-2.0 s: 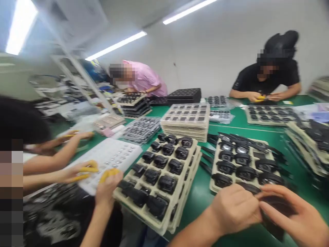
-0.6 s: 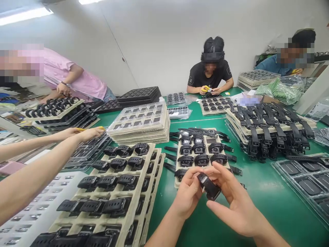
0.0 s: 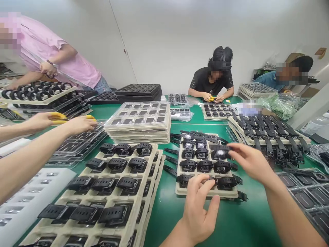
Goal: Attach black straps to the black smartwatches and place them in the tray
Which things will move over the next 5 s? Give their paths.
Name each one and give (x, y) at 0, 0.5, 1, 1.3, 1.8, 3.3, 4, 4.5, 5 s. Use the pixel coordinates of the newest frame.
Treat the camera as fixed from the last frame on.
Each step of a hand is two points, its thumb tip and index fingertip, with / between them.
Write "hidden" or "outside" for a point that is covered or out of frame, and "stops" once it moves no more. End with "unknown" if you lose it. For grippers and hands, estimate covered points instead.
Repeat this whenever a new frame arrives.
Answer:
black smartwatch with strap: (220, 152) (213, 144) stops
black smartwatch with strap: (208, 138) (208, 138) (210, 131) (224, 139) (211, 175) (219, 192) (233, 196) (222, 193) (223, 197)
left hand: (212, 197)/(215, 184) (210, 195)/(219, 194) (210, 194)/(220, 194) (197, 191)/(203, 182) (212, 176)/(215, 178) (224, 195)/(224, 192) (236, 203)/(238, 190) (221, 187)/(219, 177) (230, 198)/(229, 185)
right hand: (228, 153)/(224, 149) (219, 143)/(216, 141) (218, 131)/(217, 129) (238, 135)/(229, 137) (223, 227)/(214, 231) (223, 184)/(233, 198) (244, 185)/(235, 203) (234, 191)/(225, 183) (230, 185)/(227, 189)

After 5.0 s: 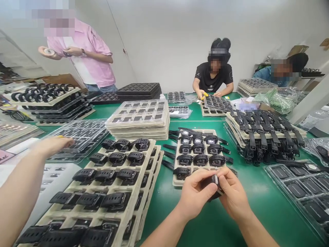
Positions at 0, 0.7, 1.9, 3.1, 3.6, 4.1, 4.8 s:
black smartwatch with strap: (213, 185) (212, 186) (225, 209) (218, 181) (218, 179) (215, 178) (205, 180)
left hand: (218, 186)/(219, 174) (219, 190)/(221, 177) (227, 201)/(235, 208) (214, 188)/(220, 180) (212, 186)/(219, 185) (212, 183)/(218, 182) (199, 166)/(201, 175)
right hand: (220, 175)/(218, 179) (217, 179)/(218, 173) (225, 167)/(220, 171) (222, 170)/(218, 170) (220, 173)/(214, 174) (216, 175)/(207, 172) (208, 185)/(204, 170)

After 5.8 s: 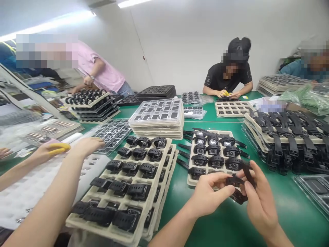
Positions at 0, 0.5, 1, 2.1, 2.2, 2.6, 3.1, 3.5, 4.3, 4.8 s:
black smartwatch with strap: (238, 187) (234, 189) (237, 192) (235, 188) (235, 187) (234, 185) (233, 188) (231, 187) (240, 193) (239, 193)
left hand: (233, 189)/(237, 182) (235, 191)/(238, 182) (236, 191)/(231, 182) (239, 186)/(235, 178) (238, 186)/(233, 177) (237, 186)/(231, 176) (238, 191)/(234, 179) (231, 188)/(236, 180) (230, 187)/(233, 188) (226, 189)/(224, 196)
right hand: (246, 181)/(245, 163) (234, 181)/(226, 174) (245, 182)/(237, 182) (237, 178)/(231, 179) (240, 179)/(234, 180) (237, 179)/(233, 173) (238, 183)/(233, 184) (233, 180)/(225, 178) (231, 183)/(230, 183) (227, 183)/(229, 182)

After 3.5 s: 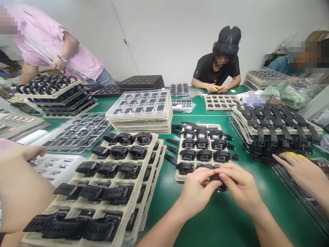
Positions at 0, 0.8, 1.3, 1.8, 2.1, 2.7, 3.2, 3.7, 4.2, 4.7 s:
black smartwatch with strap: (219, 182) (228, 188) (226, 186) (230, 161) (215, 122) (215, 125) stops
black smartwatch with strap: (200, 128) (200, 128) (200, 128) (200, 128) (200, 128) (200, 128) (199, 127) (200, 126) (223, 147) (204, 176)
left hand: (220, 183)/(224, 174) (218, 182)/(221, 182) (214, 183)/(212, 191) (213, 181)/(214, 190) (221, 191)/(218, 200) (221, 190)/(217, 199) (223, 192)/(218, 199) (220, 190)/(217, 198) (181, 173)/(186, 159) (203, 159)/(204, 161)
right hand: (222, 174)/(214, 174) (220, 178)/(218, 178) (215, 178)/(218, 175) (228, 152)/(226, 152) (212, 121)/(212, 121) (207, 128)/(209, 125) (206, 130)/(206, 125) (205, 125)/(206, 121) (237, 142)/(227, 147) (213, 241)/(207, 226)

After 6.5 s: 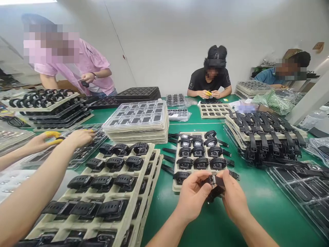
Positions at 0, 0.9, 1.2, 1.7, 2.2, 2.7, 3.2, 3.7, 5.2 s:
black smartwatch with strap: (214, 185) (210, 184) (212, 188) (213, 187) (216, 196) (211, 207) (216, 198) (215, 197) (219, 180)
left hand: (212, 185)/(212, 177) (211, 183)/(212, 172) (215, 189)/(216, 179) (216, 190)/(219, 179) (218, 189)/(221, 184) (216, 181)/(219, 191) (216, 184)/(223, 196) (214, 181)/(224, 194) (213, 190)/(220, 187)
right hand: (223, 171)/(216, 185) (214, 174)/(210, 186) (218, 175)/(214, 186) (220, 174)/(213, 184) (216, 179)/(209, 180) (216, 179)/(215, 185) (220, 155)/(220, 158) (219, 154)/(219, 158) (223, 174)/(215, 177)

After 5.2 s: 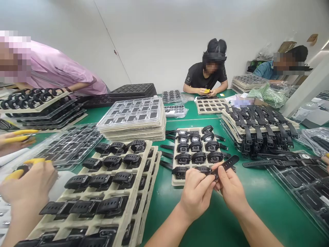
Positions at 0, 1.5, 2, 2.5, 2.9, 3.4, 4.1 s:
black smartwatch with strap: (216, 173) (207, 179) (218, 175) (218, 175) (215, 176) (198, 175) (217, 180)
left hand: (210, 182)/(216, 179) (203, 167)/(209, 172) (211, 182)/(218, 180) (209, 182)/(218, 177) (206, 180)/(216, 182) (192, 166)/(193, 161) (212, 181)/(215, 175)
right hand: (220, 166)/(212, 170) (204, 184)/(201, 162) (221, 168)/(214, 170) (222, 166)/(216, 169) (217, 171)/(207, 171) (206, 182)/(203, 162) (221, 169)/(218, 176)

